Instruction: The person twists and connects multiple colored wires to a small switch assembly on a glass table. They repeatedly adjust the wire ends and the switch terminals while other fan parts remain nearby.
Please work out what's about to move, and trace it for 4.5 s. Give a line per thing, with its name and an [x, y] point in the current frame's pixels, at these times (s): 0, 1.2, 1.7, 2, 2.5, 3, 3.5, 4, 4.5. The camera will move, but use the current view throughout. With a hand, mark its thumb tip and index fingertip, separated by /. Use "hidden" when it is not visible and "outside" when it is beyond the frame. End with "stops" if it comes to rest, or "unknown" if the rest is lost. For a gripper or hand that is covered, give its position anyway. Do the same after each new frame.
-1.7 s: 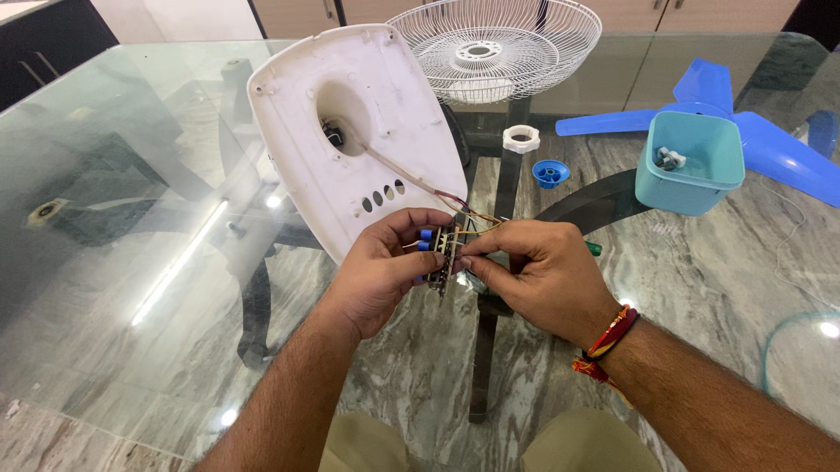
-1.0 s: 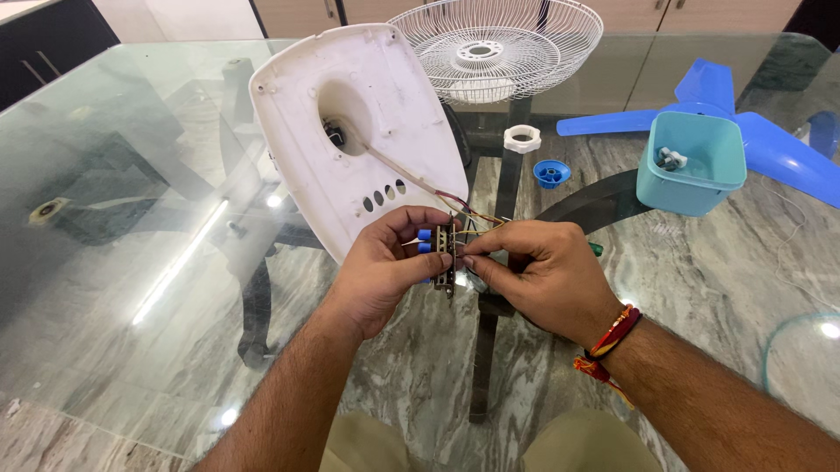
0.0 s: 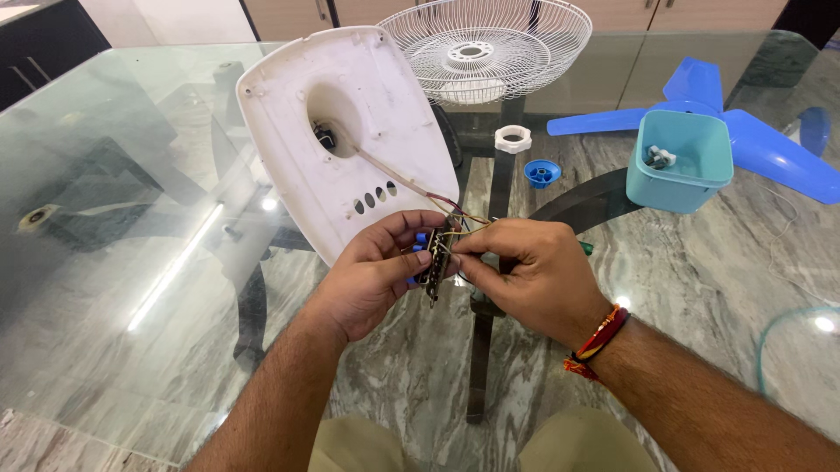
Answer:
left hand: [427, 257]/[444, 223] [438, 262]/[444, 225] [440, 263]/[444, 226] [441, 260]/[441, 224] [442, 261]/[442, 225] [443, 260]/[443, 223] [441, 257]/[444, 246] [444, 265]/[447, 245] [444, 257]/[447, 244]

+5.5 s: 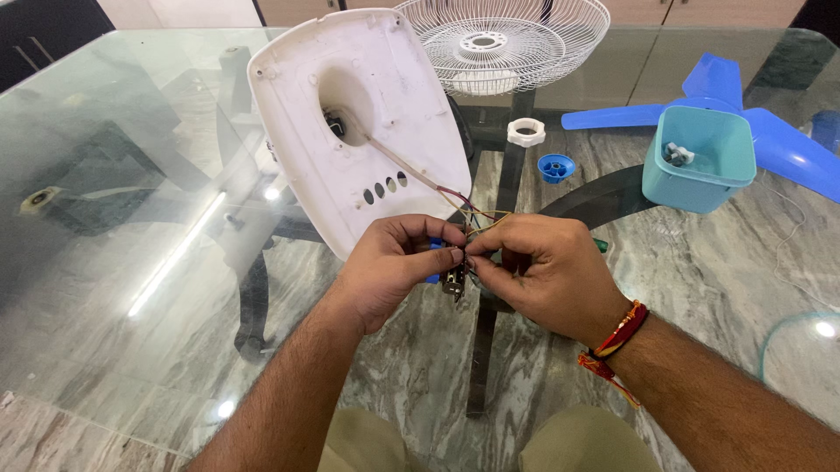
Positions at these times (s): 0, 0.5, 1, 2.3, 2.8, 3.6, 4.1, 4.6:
switch assembly with blue buttons: [453, 264] [452, 263] [455, 268] [432, 236] [434, 244] [435, 244] [433, 235] [441, 240]
bundle of colored wires: [470, 208] [468, 207] [471, 210] [470, 202] [469, 207] [472, 203] [477, 193] [471, 202]
left hand: [456, 256]/[461, 241] [455, 253]/[460, 239] [458, 262]/[465, 246] [433, 234]/[429, 208] [436, 233]/[434, 209] [426, 230]/[434, 212] [423, 221]/[425, 204] [438, 233]/[435, 208]
right hand: [476, 266]/[473, 253] [480, 265]/[472, 237] [479, 271]/[477, 262] [492, 264]/[470, 267] [501, 237]/[503, 197] [506, 232]/[497, 222] [494, 238]/[488, 235] [476, 252]/[466, 246]

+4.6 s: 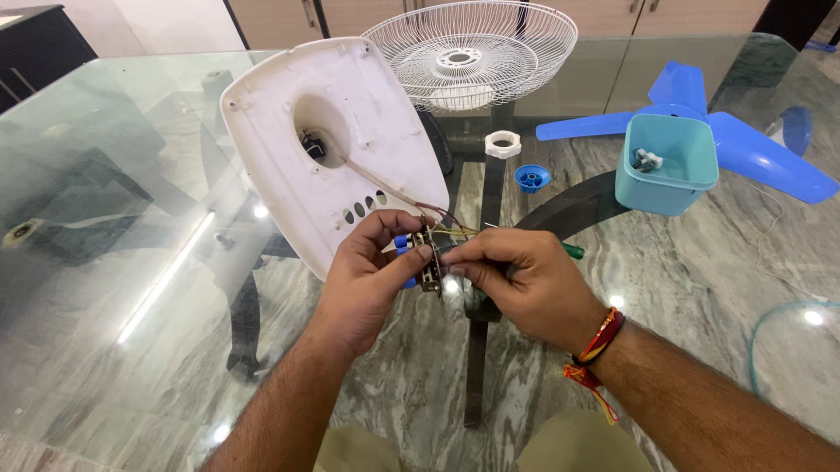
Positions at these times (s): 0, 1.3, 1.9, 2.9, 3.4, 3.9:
left hand: [422, 252]/[418, 227] [436, 262]/[429, 234] [437, 260]/[440, 235] [437, 258]/[444, 238] stops

